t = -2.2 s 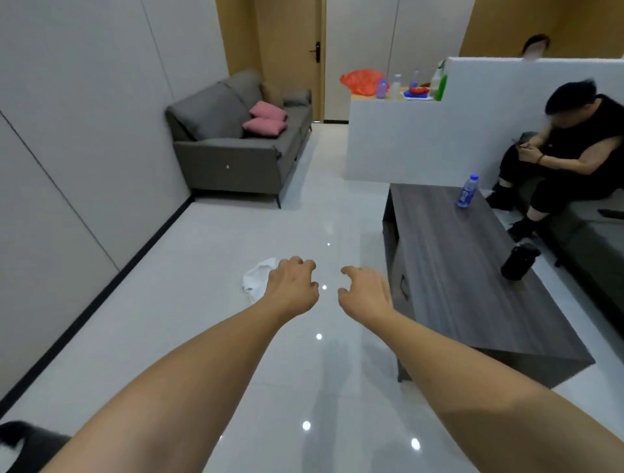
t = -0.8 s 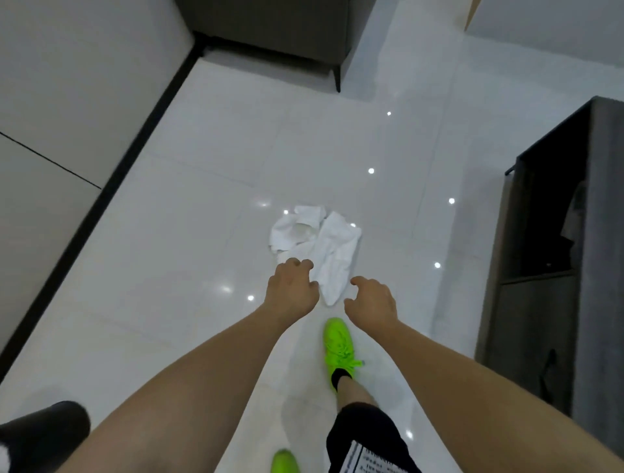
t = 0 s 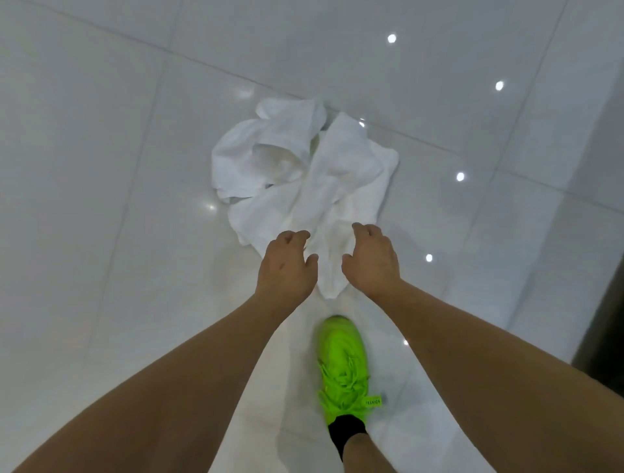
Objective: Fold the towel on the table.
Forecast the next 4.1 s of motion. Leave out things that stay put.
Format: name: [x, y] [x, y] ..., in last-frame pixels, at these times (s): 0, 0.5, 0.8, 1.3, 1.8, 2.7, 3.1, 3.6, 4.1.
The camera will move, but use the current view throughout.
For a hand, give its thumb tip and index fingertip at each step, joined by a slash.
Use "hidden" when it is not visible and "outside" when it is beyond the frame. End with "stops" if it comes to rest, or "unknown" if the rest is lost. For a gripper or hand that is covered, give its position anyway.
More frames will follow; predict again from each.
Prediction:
white towel: [341, 195] [342, 207] [348, 215] hidden hidden hidden hidden hidden hidden
left hand: [312, 253]/[305, 232] [316, 281]/[309, 259] [325, 292]/[314, 250] unknown
right hand: [349, 255]/[357, 225] [352, 275]/[359, 282] [356, 263]/[390, 290] unknown

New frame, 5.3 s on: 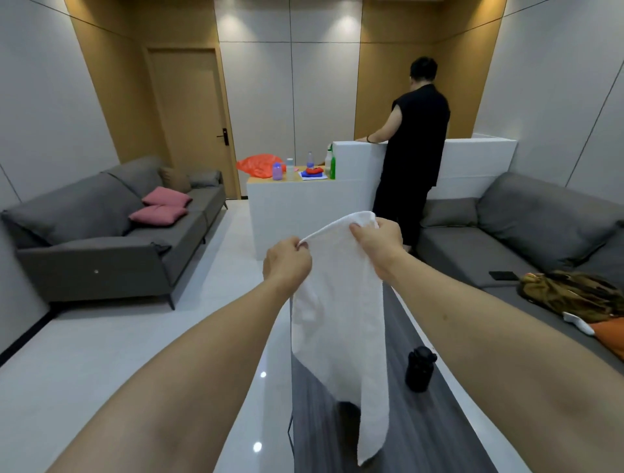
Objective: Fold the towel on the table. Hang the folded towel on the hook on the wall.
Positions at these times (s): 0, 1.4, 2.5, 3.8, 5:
white towel: [339, 312] [332, 204] [343, 416] [349, 423] [345, 427]
left hand: [298, 247]/[299, 260] [294, 131]/[285, 136] [295, 429]/[294, 424] [311, 369]/[312, 368] [318, 470]/[320, 460]
right hand: [350, 224]/[354, 230] [378, 126]/[383, 130] [416, 419]/[408, 417] [391, 386]/[393, 390] outside

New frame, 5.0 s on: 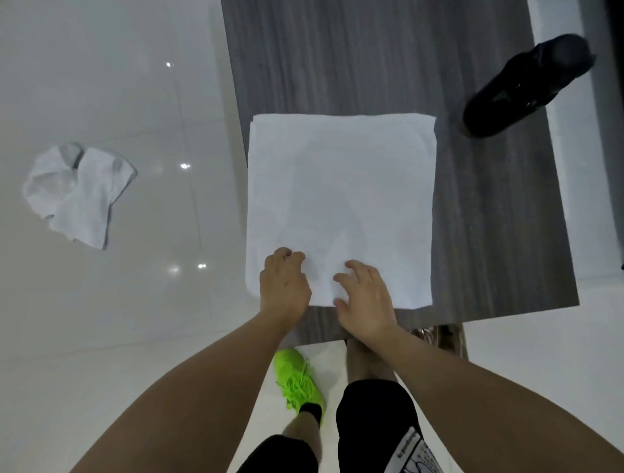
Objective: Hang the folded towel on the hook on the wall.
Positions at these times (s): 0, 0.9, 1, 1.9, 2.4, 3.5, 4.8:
white towel: [340, 210] [340, 235] [341, 243] [308, 309] hidden hidden hidden
left hand: [296, 273]/[299, 255] [301, 330]/[302, 326] [299, 339]/[302, 336] [202, 269]/[212, 250] unknown
right hand: [341, 305]/[339, 283] [341, 340]/[336, 325] [340, 352]/[338, 332] [282, 267]/[267, 243] unknown

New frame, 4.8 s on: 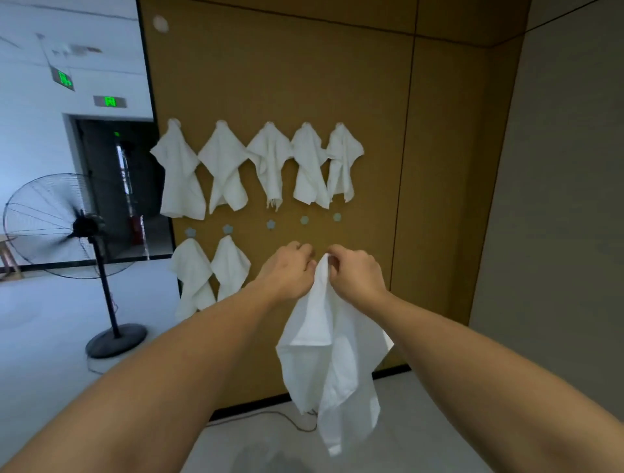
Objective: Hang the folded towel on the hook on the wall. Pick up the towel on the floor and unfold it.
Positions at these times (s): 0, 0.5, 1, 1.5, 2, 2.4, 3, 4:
white towel: [331, 351] [289, 285] [287, 278] [289, 260] [274, 250] [272, 253] stops
left hand: [313, 258]/[311, 253] [278, 227]/[277, 227] [274, 238]/[276, 234] [275, 229]/[276, 231] [267, 223]/[265, 227] [265, 228]/[265, 227] [269, 232]/[269, 236] [271, 238]/[268, 233]
right hand: [332, 255]/[326, 252] [293, 222]/[291, 228] [283, 228]/[285, 236] [281, 226]/[284, 232] [279, 225]/[284, 234] [274, 229]/[279, 235] [276, 238]/[278, 244] [282, 240]/[282, 236]

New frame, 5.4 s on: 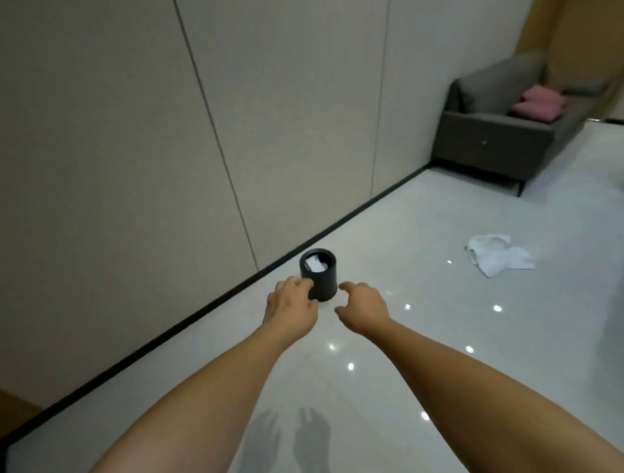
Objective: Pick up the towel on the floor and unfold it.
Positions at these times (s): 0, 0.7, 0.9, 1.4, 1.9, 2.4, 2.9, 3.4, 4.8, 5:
white towel: [504, 260] [504, 260] [504, 260] [504, 260] [504, 260] [504, 260] [508, 260] [518, 237] outside outside
left hand: [314, 295]/[310, 283] [509, 237]/[507, 230] [520, 218]/[517, 213] [526, 190]/[524, 189] [523, 193]/[518, 194] [498, 230]/[494, 231] [472, 253]/[469, 253] [500, 233]/[498, 233] outside outside
right hand: [338, 308]/[341, 286] [534, 259]/[541, 251] [546, 239]/[553, 234] [546, 206]/[552, 206] [539, 207]/[541, 212] [510, 244]/[512, 250] [492, 266]/[494, 275] [519, 240]/[518, 241] outside outside

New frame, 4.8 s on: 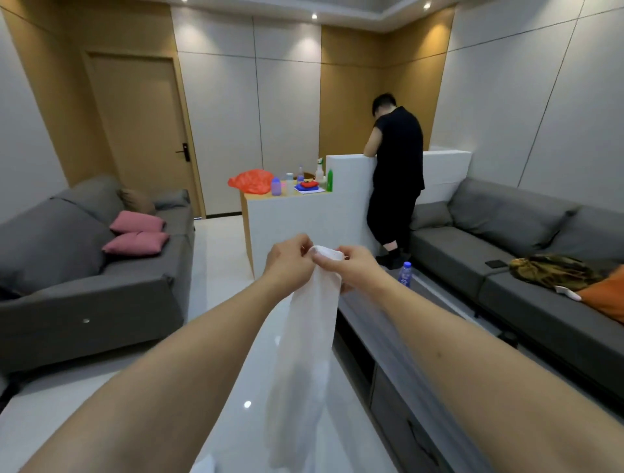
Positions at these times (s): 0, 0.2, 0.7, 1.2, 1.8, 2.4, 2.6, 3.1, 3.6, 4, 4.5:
white towel: [304, 356] [354, 342] [457, 311] [450, 285] [461, 255] [415, 258] [411, 239] [436, 254] [485, 360] [513, 406] [489, 390]
left hand: [313, 248]/[312, 255] [382, 233]/[384, 237] [515, 210]/[491, 217] [465, 202]/[466, 210] [457, 196]/[453, 196] [406, 194]/[403, 194] [403, 182]/[398, 182] [436, 240]/[430, 237] [511, 401]/[499, 394] [517, 434]/[508, 436] [448, 360]/[449, 366]
right hand: [315, 259]/[322, 264] [389, 301]/[386, 295] [493, 235]/[496, 246] [494, 253]/[497, 248] [500, 197]/[499, 203] [444, 193]/[444, 197] [443, 180]/[443, 184] [472, 233]/[479, 231] [548, 375]/[540, 375] [595, 423]/[586, 424] [508, 351]/[507, 354]

